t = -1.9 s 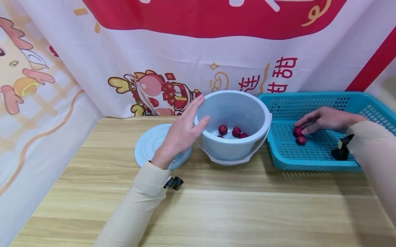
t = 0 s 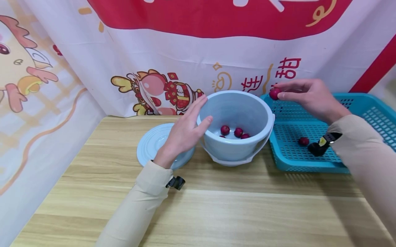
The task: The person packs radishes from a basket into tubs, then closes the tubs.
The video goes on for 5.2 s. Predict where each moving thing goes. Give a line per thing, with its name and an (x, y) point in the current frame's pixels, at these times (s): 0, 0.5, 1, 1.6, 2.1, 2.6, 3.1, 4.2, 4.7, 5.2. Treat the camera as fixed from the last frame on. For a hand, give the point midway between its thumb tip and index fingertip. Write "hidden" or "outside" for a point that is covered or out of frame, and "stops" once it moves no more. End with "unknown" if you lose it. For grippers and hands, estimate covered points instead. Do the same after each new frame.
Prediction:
small red radish: (275, 93) (257, 91) (241, 97) (232, 107) (231, 110) (232, 111) (232, 112) (234, 136) stops
right hand: (273, 90) (257, 87) (239, 94) (230, 105) (230, 108) (230, 109) (230, 109) (246, 101) (278, 102) (291, 118)

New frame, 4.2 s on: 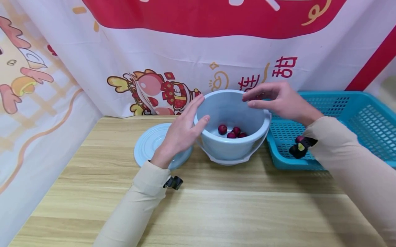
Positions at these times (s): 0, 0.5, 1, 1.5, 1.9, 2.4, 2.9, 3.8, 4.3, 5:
small red radish: (299, 139) (299, 139) (299, 139) (299, 139) (300, 139) (300, 139) (293, 127) (273, 98) (257, 90) (236, 99)
right hand: (243, 101) (275, 101) (288, 117) (294, 130) (295, 135) (294, 136) (287, 126) (269, 96) (254, 89) (233, 100)

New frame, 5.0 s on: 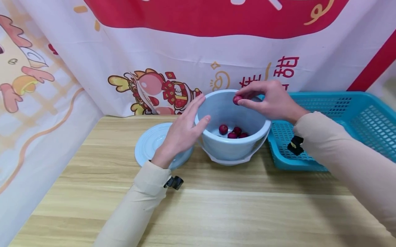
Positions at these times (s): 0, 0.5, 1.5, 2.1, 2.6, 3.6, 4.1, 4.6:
small red radish: (238, 99) (236, 104) (231, 126) stops
right hand: (234, 100) (233, 104) (233, 106) (232, 107) (222, 96) (151, 99) (148, 119) (159, 133)

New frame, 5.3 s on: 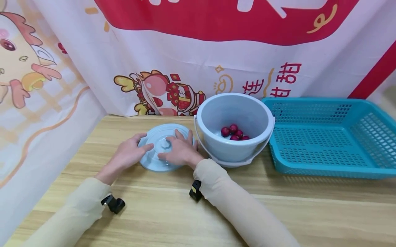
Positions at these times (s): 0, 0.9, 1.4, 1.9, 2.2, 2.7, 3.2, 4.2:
light blue round tub lid: (166, 146) (164, 146) (157, 144) (145, 128) (145, 113) (182, 100) (227, 108) (235, 116)
left hand: (147, 138) (143, 131) (132, 129) (121, 113) (126, 101) (162, 88) (205, 97) (216, 105)
right hand: (160, 145) (159, 144) (157, 141) (144, 126) (146, 112) (181, 97) (225, 102) (235, 110)

